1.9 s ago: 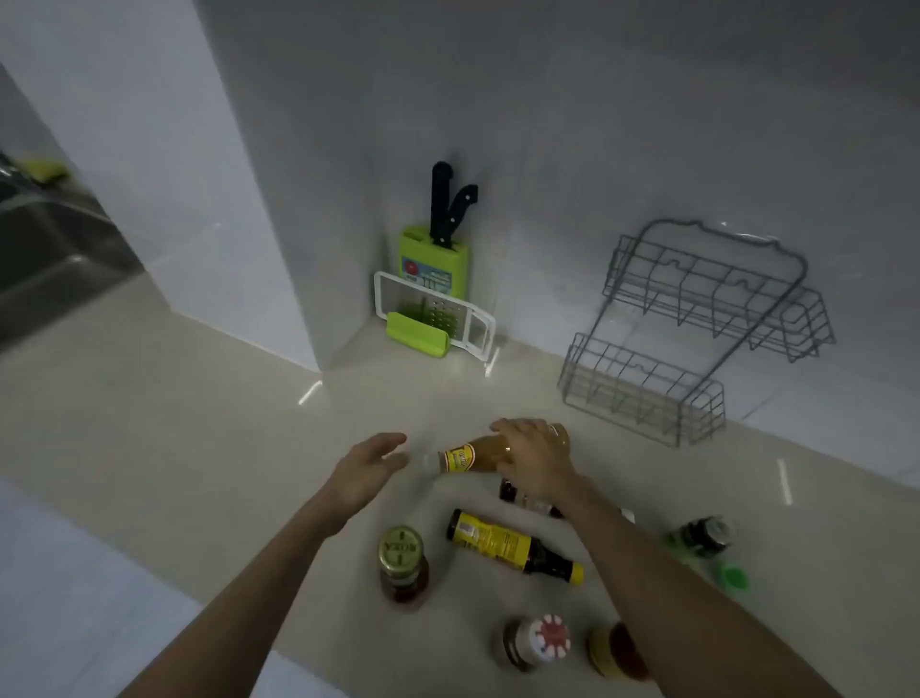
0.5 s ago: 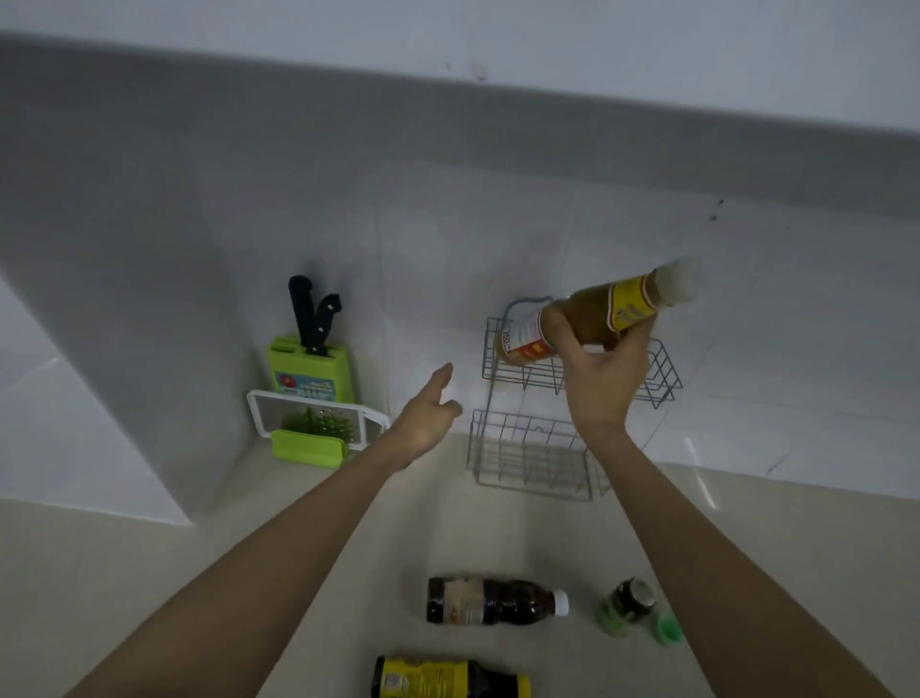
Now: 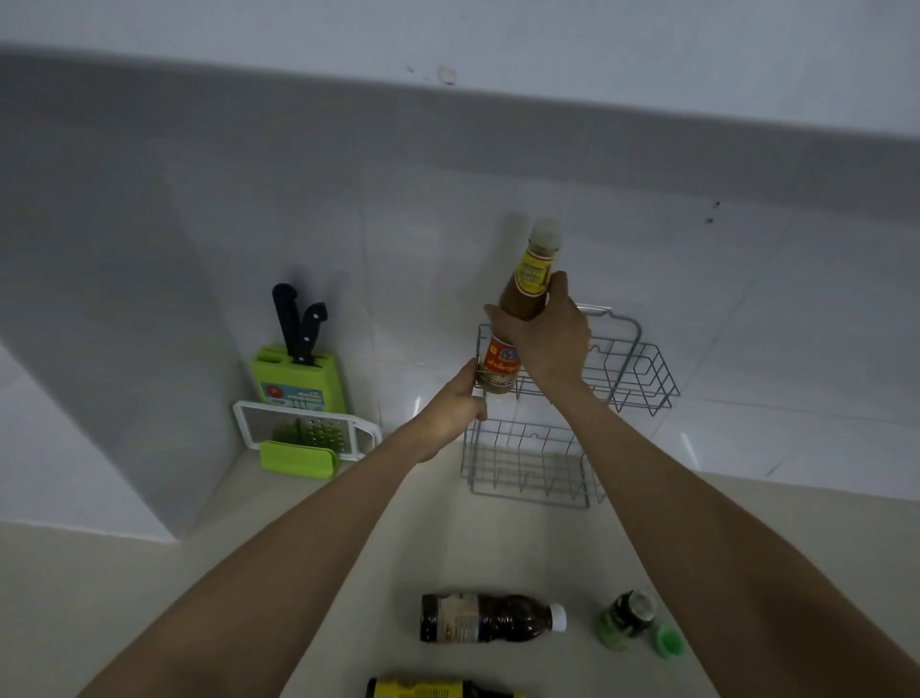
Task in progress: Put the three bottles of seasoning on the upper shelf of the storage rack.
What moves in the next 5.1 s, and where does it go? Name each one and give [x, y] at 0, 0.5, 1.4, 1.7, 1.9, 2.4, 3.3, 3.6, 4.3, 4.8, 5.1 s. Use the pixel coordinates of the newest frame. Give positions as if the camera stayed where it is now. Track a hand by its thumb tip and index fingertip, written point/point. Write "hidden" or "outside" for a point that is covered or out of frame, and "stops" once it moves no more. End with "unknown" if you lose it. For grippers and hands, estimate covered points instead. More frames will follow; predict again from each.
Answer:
dark sauce bottle with white cap: [489, 617] [489, 617] [486, 616] [474, 606] [468, 598] [507, 500] [559, 331] [549, 339] stops
yellow-label Maggi sauce bottle: [443, 689] [443, 689] [443, 689] [443, 689] [443, 689] [443, 689] [443, 689] [443, 689] [443, 689] outside [436, 653]
left hand: [483, 420]/[487, 364] [484, 420]/[484, 360] [426, 567]/[428, 543] [418, 564]/[420, 542] [417, 561]/[419, 540] [418, 498]/[432, 471] [500, 394]/[488, 323] [498, 398]/[484, 321] [461, 471]/[466, 432] [370, 574]/[387, 547] [381, 569]/[396, 541]
right hand: [487, 307]/[533, 294] [473, 311]/[525, 300] [535, 622]/[515, 585] [513, 554]/[543, 563] [465, 567]/[487, 591] [521, 485]/[520, 475] [555, 322]/[564, 296] [541, 336]/[538, 305] [504, 462]/[497, 444] outside/[464, 672] [473, 625]/[440, 602]

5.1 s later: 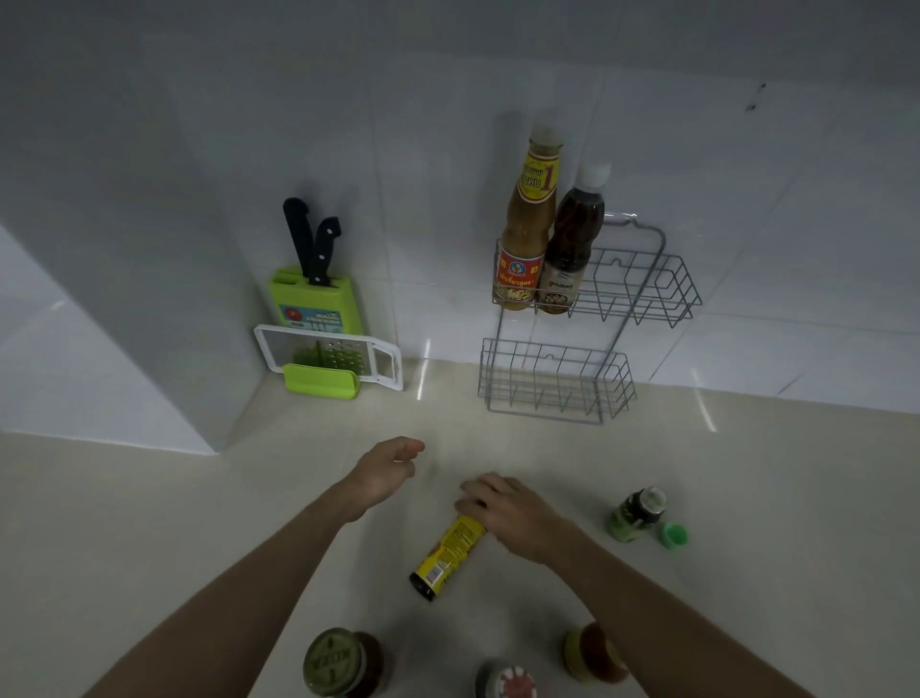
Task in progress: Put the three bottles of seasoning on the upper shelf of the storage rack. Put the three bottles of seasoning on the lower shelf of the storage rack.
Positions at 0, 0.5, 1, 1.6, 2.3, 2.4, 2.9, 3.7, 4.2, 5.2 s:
yellow-label Maggi sauce bottle: [460, 541] [462, 539] [518, 402] [635, 238] [612, 252] stops
red sauce bottle with gold lid: [346, 663] [346, 663] [346, 663] [346, 663] [346, 663] [346, 663] [346, 663] [363, 626] [437, 535] [459, 516]
left hand: [407, 471]/[420, 449] [393, 471]/[407, 450] [425, 411]/[438, 383] [527, 315]/[509, 241] [526, 316]/[489, 234] [524, 313]/[482, 230] [360, 457]/[375, 422] [398, 627]/[384, 606] [480, 532]/[471, 516] [498, 512]/[496, 497]
right hand: [493, 519]/[462, 500] [447, 518]/[467, 533] [521, 384]/[520, 380] [621, 246]/[642, 216] [578, 274]/[624, 234] [586, 270]/[639, 226] [479, 442]/[463, 433] [371, 617]/[326, 582] [470, 468]/[432, 442] [480, 403]/[522, 412]

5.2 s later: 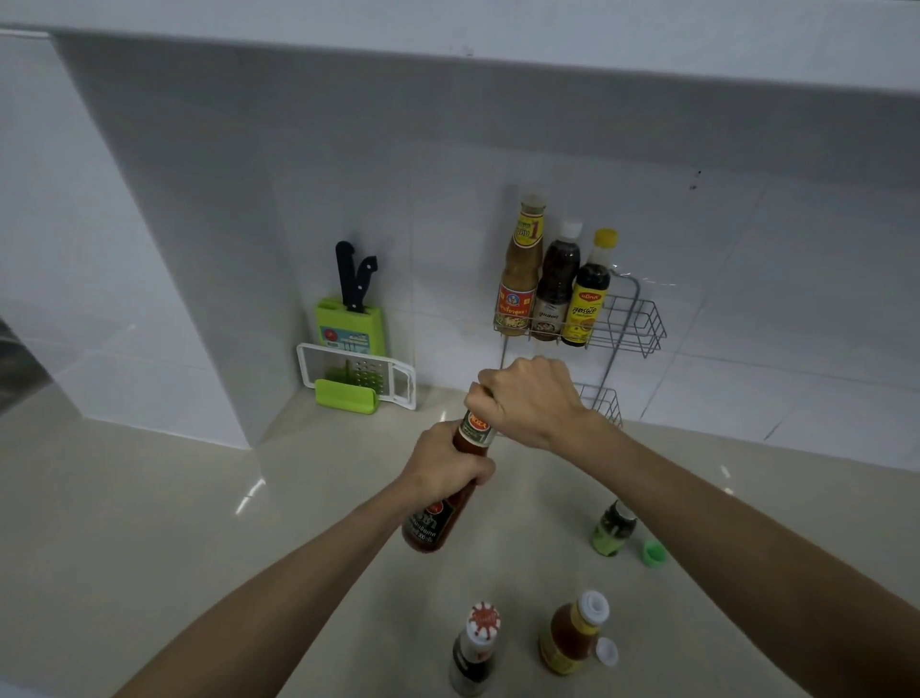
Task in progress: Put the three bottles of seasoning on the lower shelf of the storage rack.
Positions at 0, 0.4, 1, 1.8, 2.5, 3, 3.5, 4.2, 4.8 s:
red sauce bottle with gold lid: [450, 482] [450, 487] [475, 443] [530, 376] [510, 373] [503, 380] stops
oyster sauce bottle with red-and-white cap: [474, 652] [474, 652] [474, 652] hidden hidden hidden hidden [474, 649] [481, 590]
left hand: [482, 479]/[481, 467] [476, 488]/[479, 475] [496, 486]/[482, 431] [470, 424]/[465, 393] [482, 402]/[490, 409] [486, 399]/[494, 388] [475, 414]/[477, 392] [474, 695]/[492, 607] [512, 596]/[509, 583]
right hand: [470, 381]/[504, 395] [463, 391]/[484, 399] [469, 354]/[493, 375] [520, 384]/[540, 368] [497, 374]/[515, 367] [491, 368]/[509, 362] [518, 385]/[533, 371] [483, 570]/[484, 560] [522, 516]/[487, 499]

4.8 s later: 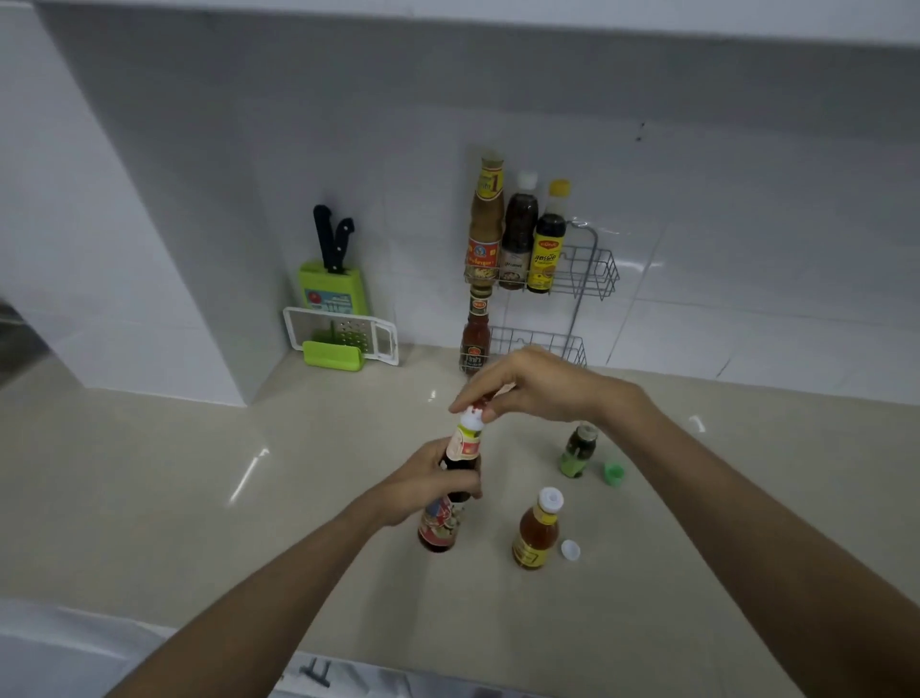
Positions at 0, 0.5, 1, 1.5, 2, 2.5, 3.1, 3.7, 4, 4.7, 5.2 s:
oyster sauce bottle with red-and-white cap: [453, 482] [450, 442] [450, 434] [448, 446] [430, 432] [433, 423] [474, 383] [529, 316] [515, 322] [502, 336] [503, 337]
left hand: [479, 488]/[477, 479] [479, 444]/[469, 438] [473, 442]/[480, 434] [463, 454]/[479, 448] [452, 447]/[450, 436] [459, 430]/[456, 424] [490, 446]/[480, 414] [466, 366]/[457, 325] [474, 354]/[466, 314] [474, 363]/[470, 316] [480, 411]/[492, 368]
right hand: [482, 417]/[453, 405] [462, 377]/[495, 373] [475, 363]/[448, 347] [456, 353]/[482, 353] [439, 357]/[482, 368] [436, 356]/[471, 359] [467, 314]/[484, 326] [519, 324]/[533, 312] [507, 330]/[518, 319] [494, 333]/[508, 328] [557, 368]/[542, 351]

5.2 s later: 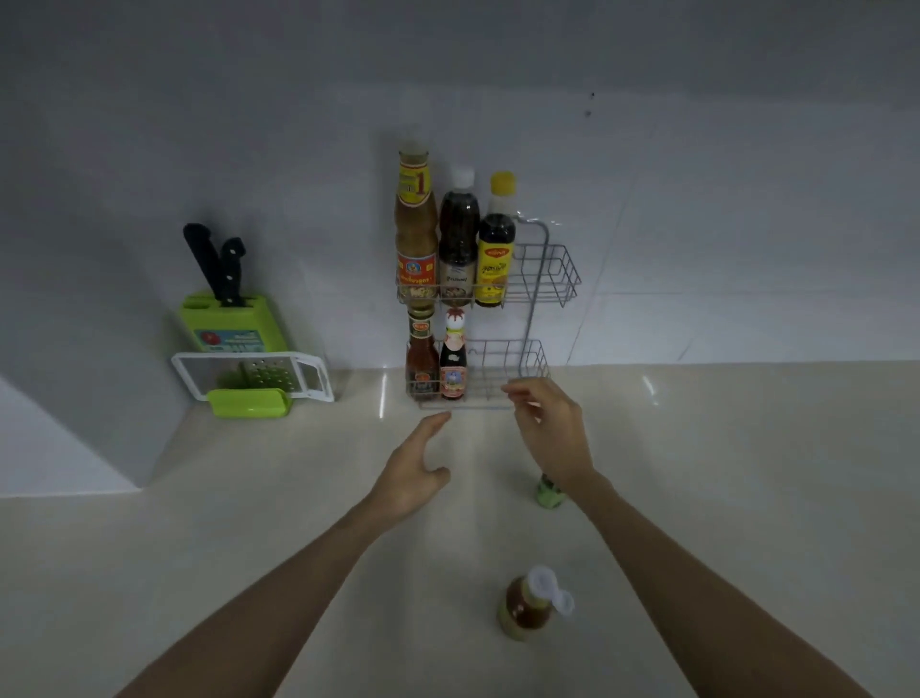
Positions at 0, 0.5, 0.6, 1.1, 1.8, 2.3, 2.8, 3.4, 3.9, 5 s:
orange chili sauce bottle with yellow label: [526, 603] [529, 603] [529, 603] [526, 599] [512, 577] [491, 558] [486, 532] [490, 506] [511, 376] [483, 362]
white bottle cap: [563, 602] [566, 581] [566, 576] [570, 546] hidden hidden hidden [510, 422] [537, 336] [487, 328]
left hand: [442, 473]/[449, 414] [538, 653]/[531, 565] [546, 657]/[537, 585] [555, 641]/[540, 595] [553, 614]/[552, 566] [533, 595]/[520, 553] [525, 562]/[497, 533] [524, 594]/[508, 543] [458, 452]/[434, 389] [437, 404]/[415, 355]
right hand: [527, 408]/[506, 390] [566, 624]/[542, 598] [574, 629]/[552, 615] [568, 557]/[565, 545] [531, 476]/[573, 485] [516, 447]/[556, 469] [513, 437]/[521, 445] [470, 446]/[499, 449] [506, 378]/[519, 355] [474, 360]/[487, 346]

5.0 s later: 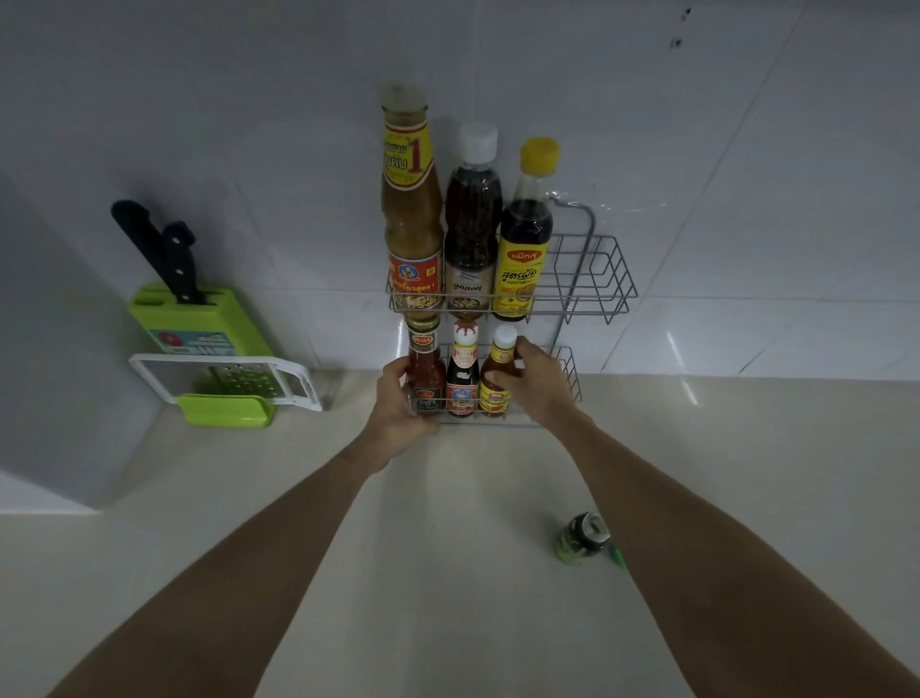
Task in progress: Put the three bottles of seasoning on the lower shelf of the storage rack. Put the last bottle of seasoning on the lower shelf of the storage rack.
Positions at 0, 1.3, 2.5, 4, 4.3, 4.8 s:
small dark bottle with green label: [582, 537] [581, 529] [542, 563] [566, 499] [559, 468] [551, 367]
green bottle cap: [617, 554] [646, 522] [595, 532] hidden [581, 415] [564, 349]
left hand: [438, 430]/[414, 364] [597, 556]/[590, 520] [586, 591]/[582, 529] [577, 570]/[558, 497] [586, 545]/[554, 492] [514, 438]/[482, 368]
right hand: [487, 373]/[504, 354] [643, 547]/[653, 524] [559, 516]/[604, 488] [581, 422]/[602, 442] [548, 467]/[559, 439] [545, 380]/[558, 358]

